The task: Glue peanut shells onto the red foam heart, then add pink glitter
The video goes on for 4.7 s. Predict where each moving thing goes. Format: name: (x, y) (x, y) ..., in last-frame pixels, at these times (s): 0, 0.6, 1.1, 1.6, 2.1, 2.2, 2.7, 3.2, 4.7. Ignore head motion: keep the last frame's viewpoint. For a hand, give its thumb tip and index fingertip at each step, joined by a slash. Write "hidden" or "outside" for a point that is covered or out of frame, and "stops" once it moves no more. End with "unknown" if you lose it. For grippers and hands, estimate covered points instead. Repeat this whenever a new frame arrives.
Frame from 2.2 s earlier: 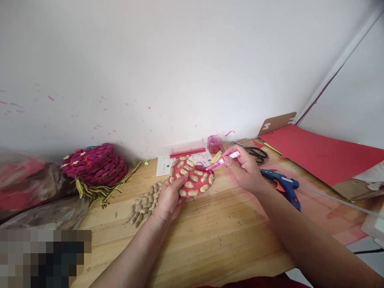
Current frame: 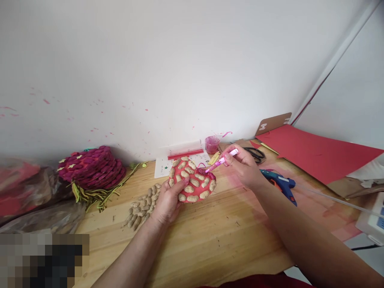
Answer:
red foam heart with peanut shells: (193, 182) (193, 182) (192, 182) (192, 177) (194, 176) (194, 178) (193, 178) (190, 177) (176, 182)
pink and white brush: (222, 160) (221, 160) (222, 161) (227, 154) (227, 154) (227, 155) (228, 155) (226, 157) (229, 152)
left hand: (193, 177)/(190, 176) (193, 177)/(191, 174) (193, 177)/(191, 175) (191, 176)/(189, 178) (199, 184)/(196, 188) (198, 182)/(196, 189) (196, 179)/(193, 190) (194, 177)/(191, 185) (177, 182)/(179, 175)
right hand: (224, 151)/(225, 155) (224, 151)/(225, 155) (225, 151)/(225, 156) (230, 147)/(230, 151) (230, 147)/(230, 151) (230, 147)/(230, 151) (229, 150)/(230, 152) (226, 152)/(228, 156) (231, 147)/(231, 150)

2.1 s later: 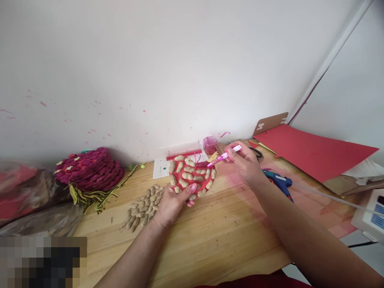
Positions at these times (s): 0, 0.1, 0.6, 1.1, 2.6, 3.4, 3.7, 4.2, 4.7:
red foam heart with peanut shells: (192, 177) (193, 179) (192, 179) (188, 178) (174, 184) (188, 190) (185, 189) (184, 188) (186, 191)
pink and white brush: (224, 155) (224, 156) (225, 156) (224, 158) (227, 153) (211, 137) (209, 139) (213, 136) (202, 161)
left hand: (198, 185)/(195, 189) (196, 183)/(195, 190) (195, 180)/(191, 191) (192, 178)/(190, 186) (175, 184)/(177, 176) (187, 196)/(192, 199) (183, 191)/(190, 196) (187, 194)/(189, 199) (192, 200)/(192, 200)
right hand: (227, 148)/(228, 152) (227, 148)/(227, 152) (226, 151)/(227, 153) (224, 153)/(226, 157) (229, 147)/(229, 151) (206, 137)/(210, 138) (205, 138)/(209, 139) (208, 135)/(213, 138) (205, 151)/(210, 157)

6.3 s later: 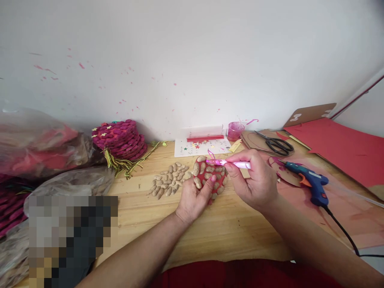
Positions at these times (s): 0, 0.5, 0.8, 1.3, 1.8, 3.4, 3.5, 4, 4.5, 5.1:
pink and white brush: (227, 163) (228, 163) (237, 157) (237, 158) (243, 154) (234, 162) (234, 162) (232, 160) (229, 166) (229, 164)
left hand: (216, 176)/(213, 192) (216, 177)/(210, 193) (215, 177)/(214, 187) (215, 178)/(210, 193) (216, 177)/(213, 189) (214, 177)/(215, 179) (214, 178)/(216, 181) (216, 179)/(216, 184) (214, 180)/(214, 185) (216, 178)/(214, 181)
right hand: (227, 164)/(228, 162) (229, 163)/(230, 162) (237, 158)/(239, 157) (239, 156)/(242, 155) (243, 152)/(245, 152) (235, 159)/(238, 160) (235, 160)/(237, 161) (233, 158)/(234, 160) (227, 167)/(228, 168) (228, 167)/(228, 168)

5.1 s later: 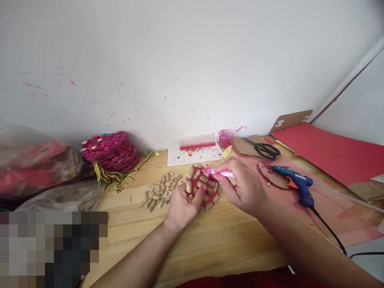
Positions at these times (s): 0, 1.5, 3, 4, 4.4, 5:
left hand: (207, 187)/(206, 189) (206, 182)/(204, 183) (204, 182)/(202, 183) (202, 180)/(201, 181) (202, 180)/(201, 181) (205, 181)/(203, 184)
right hand: (217, 175)/(216, 176) (220, 170)/(220, 171) (219, 172)/(219, 173) (220, 172)/(221, 174) (223, 167)/(224, 169) (223, 169)/(223, 171)

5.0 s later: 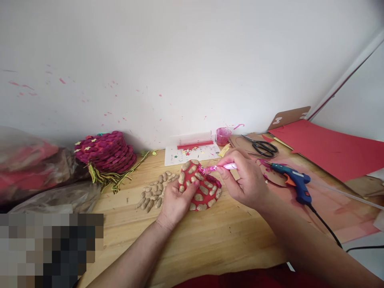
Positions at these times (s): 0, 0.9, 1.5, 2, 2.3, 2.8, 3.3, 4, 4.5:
pink and white brush: (219, 168) (215, 171) (211, 178) (211, 178) (211, 177) (215, 171) (218, 168) (223, 161) (223, 159)
left hand: (202, 180)/(200, 183) (200, 180)/(198, 181) (200, 180)/(197, 184) (199, 180)/(197, 185) (199, 178)/(197, 181) (196, 177)/(196, 178) stops
right hand: (219, 168)/(220, 170) (215, 172)/(215, 174) (211, 180)/(211, 184) (210, 180)/(210, 183) (212, 177)/(211, 180) (216, 171)/(216, 173) (217, 168)/(218, 170) (224, 158)/(225, 159) (225, 153)/(227, 156)

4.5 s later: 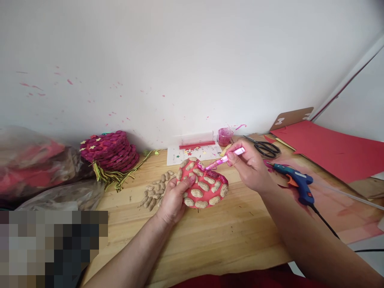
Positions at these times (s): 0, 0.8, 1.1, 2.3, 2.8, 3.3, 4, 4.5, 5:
left hand: (197, 175)/(198, 176) (202, 180)/(201, 181) stops
right hand: (228, 153)/(229, 156) (230, 151)/(232, 155) (229, 154)/(231, 156) (227, 157)/(228, 158) (230, 154)/(231, 155) (230, 153)/(232, 155) (232, 150)/(234, 152) (229, 159)/(230, 158) (226, 163)/(227, 162)

